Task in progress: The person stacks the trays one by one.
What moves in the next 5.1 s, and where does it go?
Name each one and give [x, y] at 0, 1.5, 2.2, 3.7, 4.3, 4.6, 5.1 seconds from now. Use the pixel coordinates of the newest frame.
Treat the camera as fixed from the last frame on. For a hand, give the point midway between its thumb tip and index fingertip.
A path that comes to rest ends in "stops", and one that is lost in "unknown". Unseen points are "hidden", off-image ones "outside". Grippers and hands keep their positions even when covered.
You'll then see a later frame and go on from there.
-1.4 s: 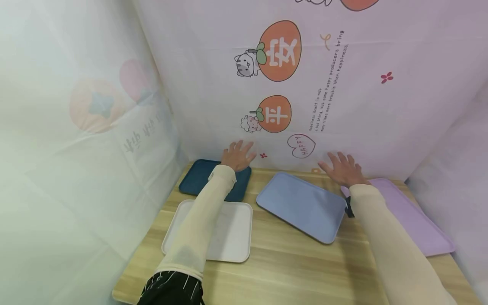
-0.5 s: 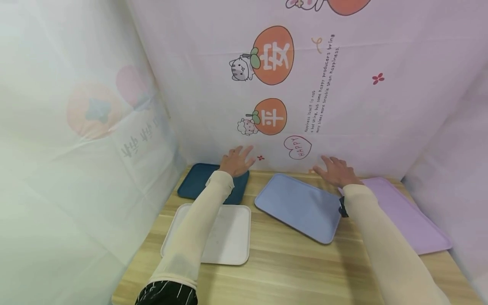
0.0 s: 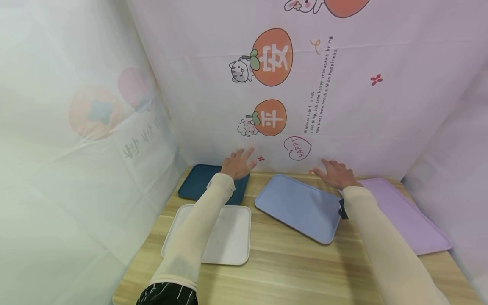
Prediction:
left hand: [259, 155] [259, 163] [259, 168] [259, 181] [260, 185] [260, 189] [261, 191]
right hand: [323, 164] [321, 170] [321, 173] [319, 179] [317, 182] stops

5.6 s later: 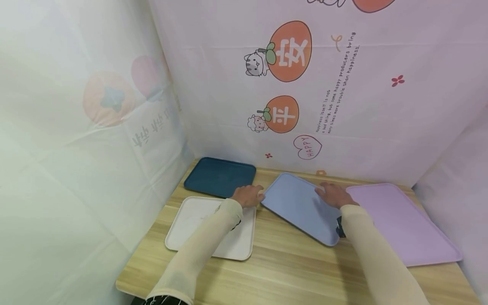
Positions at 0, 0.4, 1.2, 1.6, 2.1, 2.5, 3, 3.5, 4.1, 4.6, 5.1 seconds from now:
left hand: [268, 192] [269, 195] [269, 198] [270, 199] [272, 199] [271, 201] [269, 204] stops
right hand: [323, 186] [323, 188] [324, 191] [323, 192] [323, 193] [325, 193] [325, 192] [327, 192] [332, 193] stops

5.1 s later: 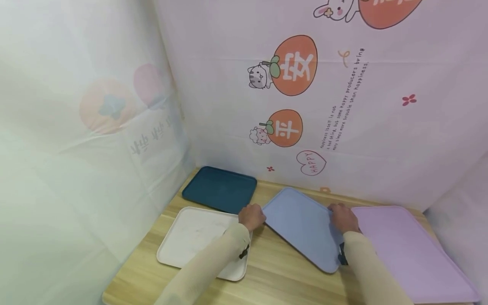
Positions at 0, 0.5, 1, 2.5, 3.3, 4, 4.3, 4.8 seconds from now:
left hand: [264, 218] [265, 215] [267, 212] [277, 206] [271, 203] [270, 200] [270, 201] [272, 204]
right hand: [337, 212] [337, 213] [340, 216] [340, 222] [335, 229] [334, 231] [330, 225] [330, 222]

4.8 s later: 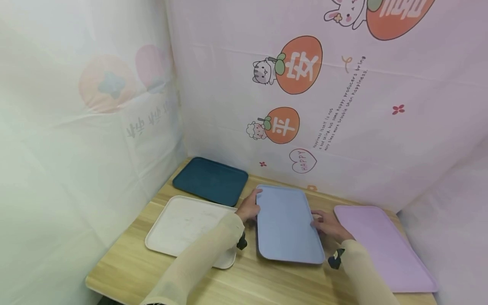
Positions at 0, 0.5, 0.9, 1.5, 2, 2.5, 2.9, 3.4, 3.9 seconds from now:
left hand: [264, 199] [268, 203] stops
right hand: [317, 218] [319, 219] [322, 220] [323, 224] stops

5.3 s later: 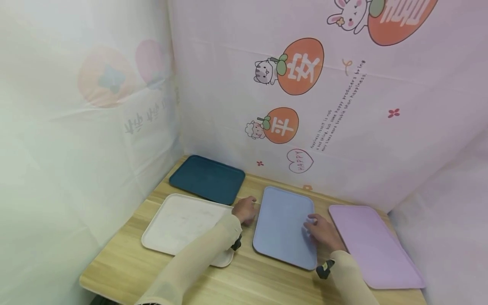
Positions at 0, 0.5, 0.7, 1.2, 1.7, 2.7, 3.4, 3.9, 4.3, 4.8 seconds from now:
left hand: [260, 205] [257, 206] [257, 206] [251, 205] [242, 206] [217, 210] [200, 214] [185, 218] [175, 223] [167, 228]
right hand: [311, 220] [301, 218] [299, 217] [290, 217] [282, 216] [270, 217] [261, 220] [253, 219] [249, 220] [246, 222]

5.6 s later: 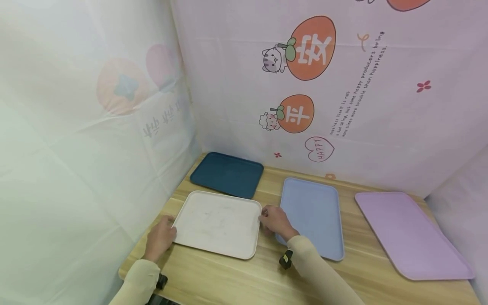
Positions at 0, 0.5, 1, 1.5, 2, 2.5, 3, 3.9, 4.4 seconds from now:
white tray: [217, 224] [217, 223] [217, 225] [218, 225] [220, 223] [222, 221] [223, 219] [226, 223] [227, 219]
left hand: [178, 223] [178, 224] [177, 226] [177, 226] [179, 224] [181, 220] [182, 219] [186, 217] [192, 220]
right hand: [265, 216] [264, 216] [265, 218] [265, 219] [269, 217] [272, 214] [272, 212] [277, 212] [278, 210]

